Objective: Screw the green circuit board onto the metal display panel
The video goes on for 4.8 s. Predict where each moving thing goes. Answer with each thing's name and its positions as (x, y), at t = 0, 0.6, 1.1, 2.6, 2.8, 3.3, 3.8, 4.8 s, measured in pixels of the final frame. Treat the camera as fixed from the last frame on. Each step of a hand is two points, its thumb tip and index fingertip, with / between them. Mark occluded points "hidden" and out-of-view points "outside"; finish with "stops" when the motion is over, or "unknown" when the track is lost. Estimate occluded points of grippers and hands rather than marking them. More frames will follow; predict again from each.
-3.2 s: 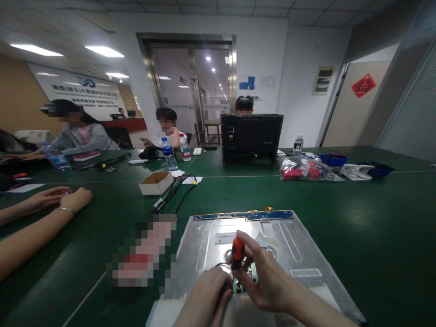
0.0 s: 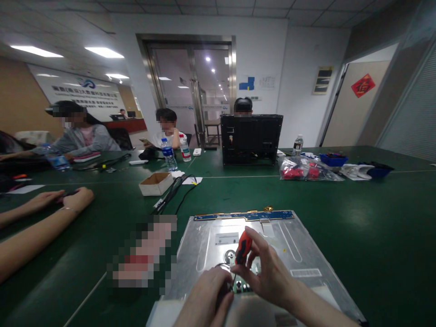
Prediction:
orange and black screwdriver: (242, 253) (279, 216) (284, 216) (287, 230) (287, 230) (287, 231) (289, 236) (290, 251)
left hand: (227, 294)/(232, 292) (223, 260)/(228, 259) (237, 239)/(239, 247) (279, 289)/(277, 280) (279, 289)/(277, 280) (279, 289)/(276, 278) (279, 288)/(277, 281) (282, 290)/(286, 278)
right hand: (235, 267)/(245, 230) (272, 220)/(274, 196) (277, 210)/(276, 196) (280, 234)/(284, 214) (280, 233)/(282, 214) (278, 234)/(282, 215) (283, 241)/(285, 221) (286, 258)/(287, 237)

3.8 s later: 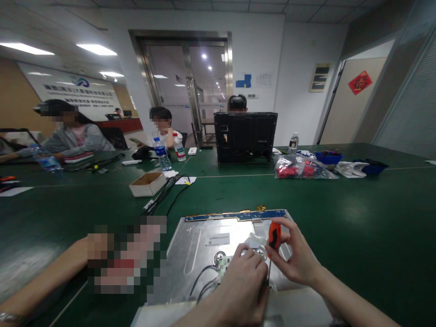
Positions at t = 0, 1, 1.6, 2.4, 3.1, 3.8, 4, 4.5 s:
orange and black screwdriver: (274, 239) (274, 255) stops
left hand: (266, 292)/(264, 284) (269, 293)/(274, 281) (268, 294)/(274, 282) (267, 294)/(269, 287) (267, 296)/(272, 285) stops
right hand: (268, 244)/(270, 223) (271, 262)/(270, 241) (270, 261)/(270, 240) (271, 262)/(271, 238) (271, 265)/(270, 241) (272, 261)/(271, 237) (270, 262)/(271, 239) (275, 263)/(270, 238)

